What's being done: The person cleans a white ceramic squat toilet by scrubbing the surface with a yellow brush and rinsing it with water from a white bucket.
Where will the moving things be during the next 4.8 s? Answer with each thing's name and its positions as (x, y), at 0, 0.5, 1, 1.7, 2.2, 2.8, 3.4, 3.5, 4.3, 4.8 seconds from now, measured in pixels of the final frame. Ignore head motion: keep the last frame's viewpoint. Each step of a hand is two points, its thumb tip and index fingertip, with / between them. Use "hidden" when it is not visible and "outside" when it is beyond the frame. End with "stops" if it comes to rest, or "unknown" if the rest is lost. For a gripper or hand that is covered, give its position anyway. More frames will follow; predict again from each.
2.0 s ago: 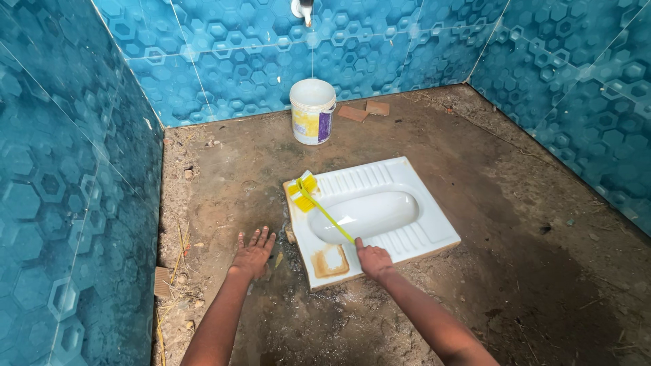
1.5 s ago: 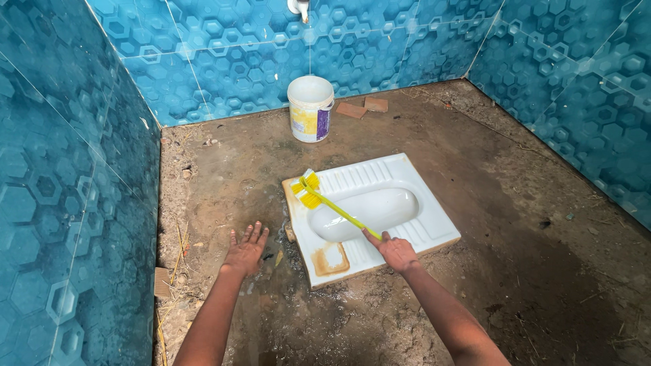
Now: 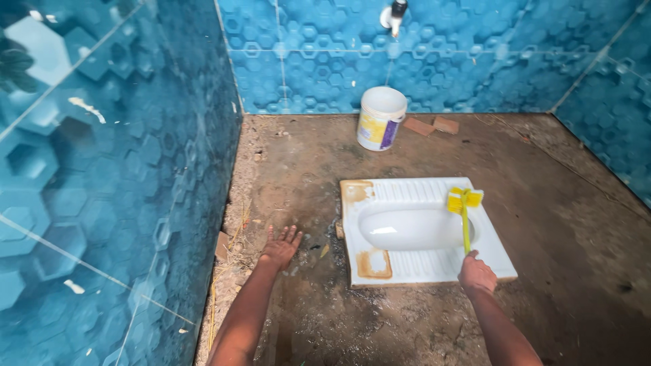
yellow toilet brush: (465, 219) (457, 215) (445, 213) (427, 208) (422, 204) (420, 208) (417, 203) (404, 203) (440, 209) (405, 210)
left hand: (283, 258)/(300, 232) (291, 253)/(306, 229) (292, 247)/(306, 231) (296, 255)/(316, 231) (297, 257)/(319, 230) (296, 255)/(317, 229) (300, 255)/(317, 234) (300, 254)/(317, 234) (300, 261)/(314, 239) (304, 262)/(318, 241)
right hand: (468, 267)/(479, 249) (467, 266)/(471, 247) (461, 267)/(465, 252) (436, 263)/(442, 251) (438, 263)/(440, 237) (436, 262)/(435, 236) (429, 249)/(430, 224) (417, 247)/(417, 223) (455, 263)/(459, 250) (444, 270)/(437, 251)

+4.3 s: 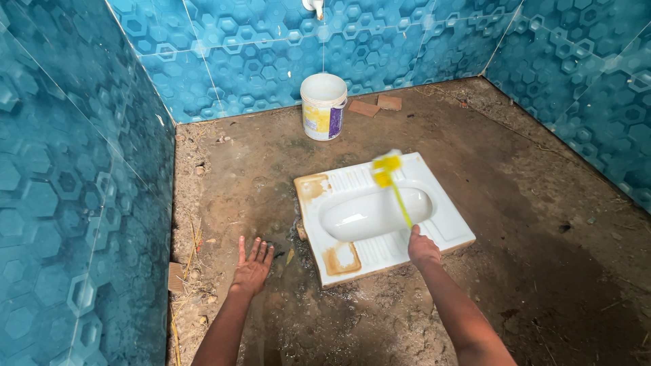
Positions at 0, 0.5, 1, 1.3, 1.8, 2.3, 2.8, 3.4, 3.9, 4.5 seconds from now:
yellow toilet brush: (395, 189) (360, 197) (375, 196) (423, 197) (414, 196) (393, 195) (392, 195) (385, 193) (354, 197) (354, 209)
left hand: (260, 274)/(271, 246) (265, 273)/(277, 247) (273, 278)/(287, 250) (272, 285)/(284, 252) (265, 276)/(278, 248) (260, 276)/(274, 249) (258, 277)/(274, 250) (260, 275)/(275, 249) (260, 274)/(276, 250) (261, 281)/(276, 253)
right hand: (417, 240)/(418, 226) (407, 250)/(398, 231) (422, 248)/(414, 232) (438, 245)/(443, 236) (433, 246)/(436, 237) (425, 243)/(425, 235) (423, 241)/(422, 234) (417, 239)/(417, 233) (403, 246)/(396, 231) (414, 249)/(409, 240)

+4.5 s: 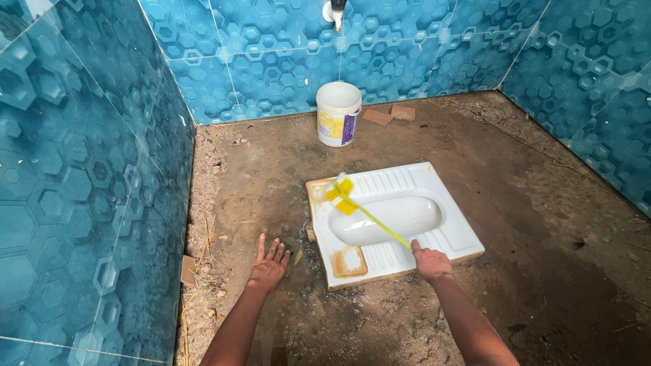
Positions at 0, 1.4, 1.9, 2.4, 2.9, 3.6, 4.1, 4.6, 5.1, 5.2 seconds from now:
yellow toilet brush: (365, 211) (353, 208) (428, 204) (348, 207) (417, 200) (401, 199) (413, 202) (354, 205) (414, 202) (390, 203)
left hand: (272, 276)/(287, 251) (283, 274)/(297, 251) (279, 271)/(291, 252) (283, 270)/(297, 249) (275, 276)/(286, 255) (276, 280)/(292, 257) (279, 273)/(290, 254) (283, 281)/(295, 258) (276, 280)/(285, 262) (275, 283)/(285, 264)
right hand: (424, 253)/(418, 244) (413, 255)/(381, 235) (441, 256)/(435, 231) (403, 264)/(375, 239) (437, 255)/(427, 226) (428, 254)/(416, 226) (455, 262)/(441, 233) (410, 252)/(387, 232) (440, 255)/(428, 230) (429, 256)/(411, 233)

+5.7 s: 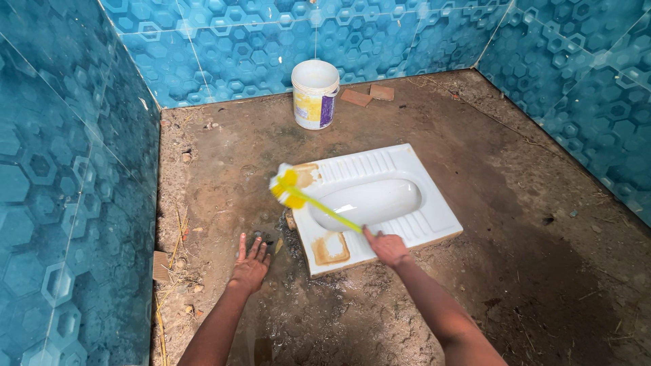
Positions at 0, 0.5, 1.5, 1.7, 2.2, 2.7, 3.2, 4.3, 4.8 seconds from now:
yellow toilet brush: (313, 202) (420, 189) (405, 184) (380, 183) (364, 184) (385, 180) (362, 185) (359, 188) (402, 187)
left hand: (257, 274)/(267, 254) (255, 268)/(263, 253) (261, 261)/(282, 234) (268, 262)/(287, 234) (263, 252)/(287, 224) (259, 251)/(284, 225) (265, 257)/(288, 230) (253, 259)/(279, 232) (260, 263)/(281, 236)
right hand: (383, 240)/(365, 226) (430, 239)/(434, 232) (420, 235)/(422, 225) (406, 235)/(403, 221) (410, 238)/(401, 219) (411, 233)/(408, 218) (405, 238)/(397, 220) (410, 235)/(401, 217) (412, 242)/(415, 229)

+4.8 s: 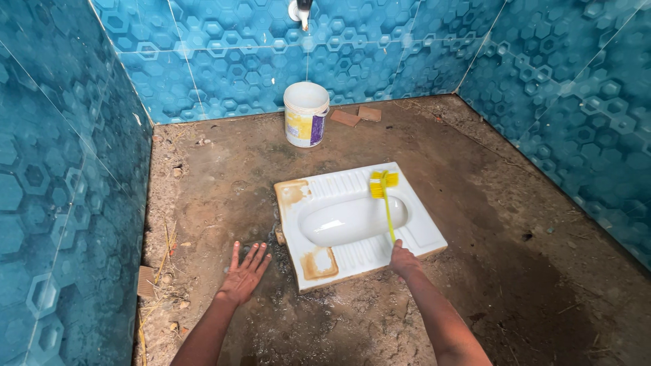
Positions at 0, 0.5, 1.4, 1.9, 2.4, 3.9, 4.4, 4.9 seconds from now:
yellow toilet brush: (388, 205) (326, 211) (340, 209) (355, 203) (391, 203) (348, 205) (365, 215) (343, 201)
left hand: (246, 281)/(268, 254) (258, 279)/(276, 250) (244, 285)/(265, 254) (242, 285)/(262, 255) (246, 285)/(263, 257) (225, 288)/(246, 259) (238, 294)/(255, 263) (243, 294)/(261, 266)
right hand: (397, 259)/(400, 247) (381, 259)/(369, 243) (380, 262)/(380, 246) (395, 253)/(391, 235) (402, 247)/(411, 247) (379, 243)/(390, 249) (398, 252)/(406, 257) (367, 238)/(376, 245)

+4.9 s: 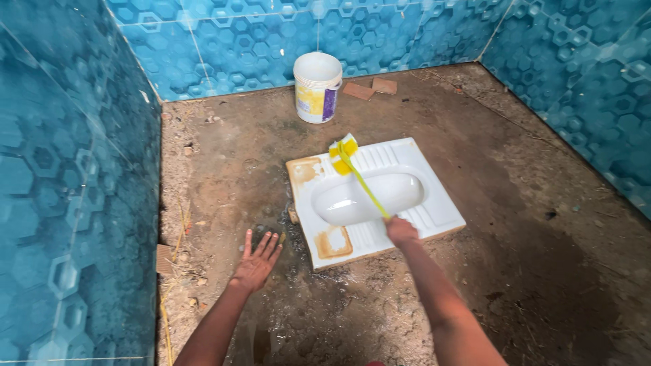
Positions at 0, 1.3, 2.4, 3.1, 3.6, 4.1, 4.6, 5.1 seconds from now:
yellow toilet brush: (360, 179) (366, 189) (344, 190) (387, 184) (330, 191) (403, 182) (328, 199) (363, 225)
left hand: (262, 271)/(279, 244) (264, 272)/(280, 244) (274, 265)/(295, 242) (270, 270)/(287, 244) (275, 269)/(292, 241) (262, 264)/(281, 238) (265, 263)/(287, 238) (267, 266)/(287, 240)
right hand: (385, 218)/(394, 224) (418, 234)/(410, 220) (394, 236)/(385, 220) (413, 235)/(412, 218) (377, 240)/(369, 224) (420, 233)/(421, 221) (377, 246)/(367, 227) (441, 250)/(428, 240)

